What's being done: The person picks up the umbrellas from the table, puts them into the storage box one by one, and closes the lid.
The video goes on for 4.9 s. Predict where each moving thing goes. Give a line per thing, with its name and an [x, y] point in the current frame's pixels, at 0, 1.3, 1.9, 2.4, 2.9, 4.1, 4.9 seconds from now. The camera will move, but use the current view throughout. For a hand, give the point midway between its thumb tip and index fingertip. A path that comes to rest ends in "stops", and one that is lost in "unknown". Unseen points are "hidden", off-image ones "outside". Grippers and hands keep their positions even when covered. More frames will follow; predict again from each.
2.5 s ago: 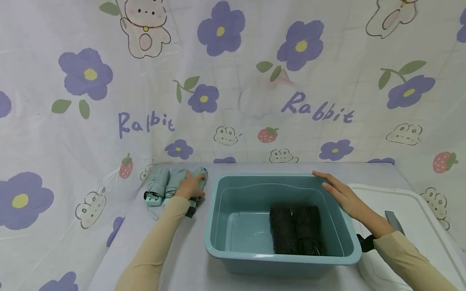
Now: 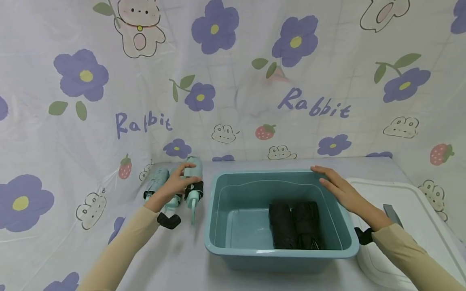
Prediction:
light blue folded umbrella: [193, 180] [221, 176] [241, 189] [253, 199] [264, 207] [267, 221] [266, 221]
left hand: [205, 169] [230, 164] [250, 177] [261, 186] [273, 194] [273, 212] [275, 211]

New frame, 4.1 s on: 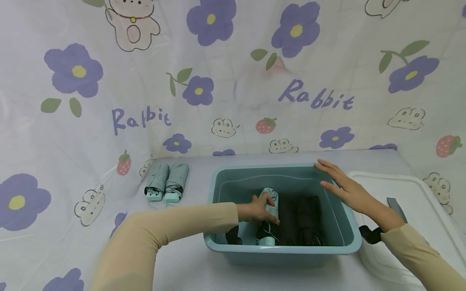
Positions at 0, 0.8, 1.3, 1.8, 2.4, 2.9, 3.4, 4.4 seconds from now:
left hand: [274, 207] [276, 207] [275, 201] [273, 194] [263, 184] [244, 170] [228, 164] [208, 171]

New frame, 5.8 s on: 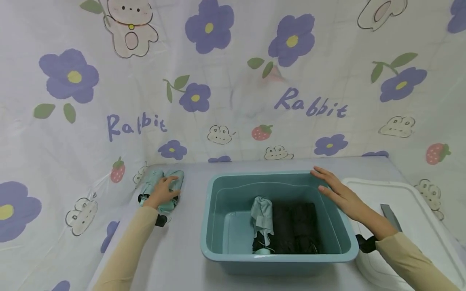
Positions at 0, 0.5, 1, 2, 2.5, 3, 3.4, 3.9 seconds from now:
light blue folded umbrella: [172, 190] [171, 190] [173, 190] [177, 188] [179, 188] [178, 189] [181, 190] [188, 186]
left hand: [188, 180] [189, 180] [190, 181] [191, 174] [192, 173] [190, 172] [191, 170] [195, 162]

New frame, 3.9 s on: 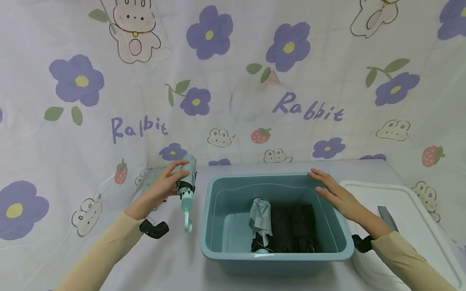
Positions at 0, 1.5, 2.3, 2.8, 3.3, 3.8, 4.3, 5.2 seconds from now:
light blue folded umbrella: [187, 181] [220, 185] [234, 196] [237, 208] [240, 217] [244, 224] [247, 228] [246, 227]
left hand: [195, 164] [228, 166] [244, 175] [248, 187] [252, 196] [255, 206] [257, 210] [257, 212]

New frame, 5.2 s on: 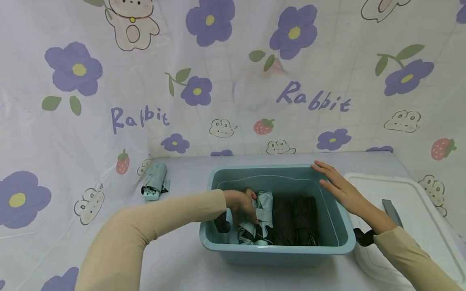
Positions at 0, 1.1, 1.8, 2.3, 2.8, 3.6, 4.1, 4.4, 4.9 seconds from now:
left hand: [259, 205] [248, 185] [211, 164] [203, 174] [195, 177] [180, 176] [175, 176] stops

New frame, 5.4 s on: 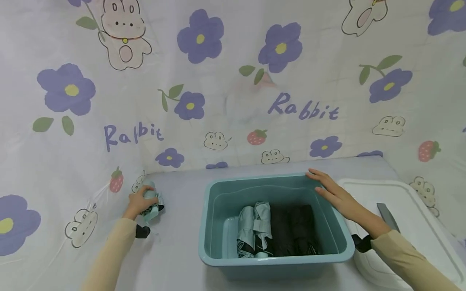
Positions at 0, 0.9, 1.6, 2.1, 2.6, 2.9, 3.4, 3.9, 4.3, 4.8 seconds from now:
light blue folded umbrella: [149, 201] [161, 190] [170, 184] [188, 187] [207, 188] [213, 192] [219, 198] [222, 206] [224, 213] [224, 219]
left hand: [166, 190] [172, 178] [180, 172] [199, 173] [218, 174] [229, 179] [237, 187] [243, 197] [245, 206] [245, 210]

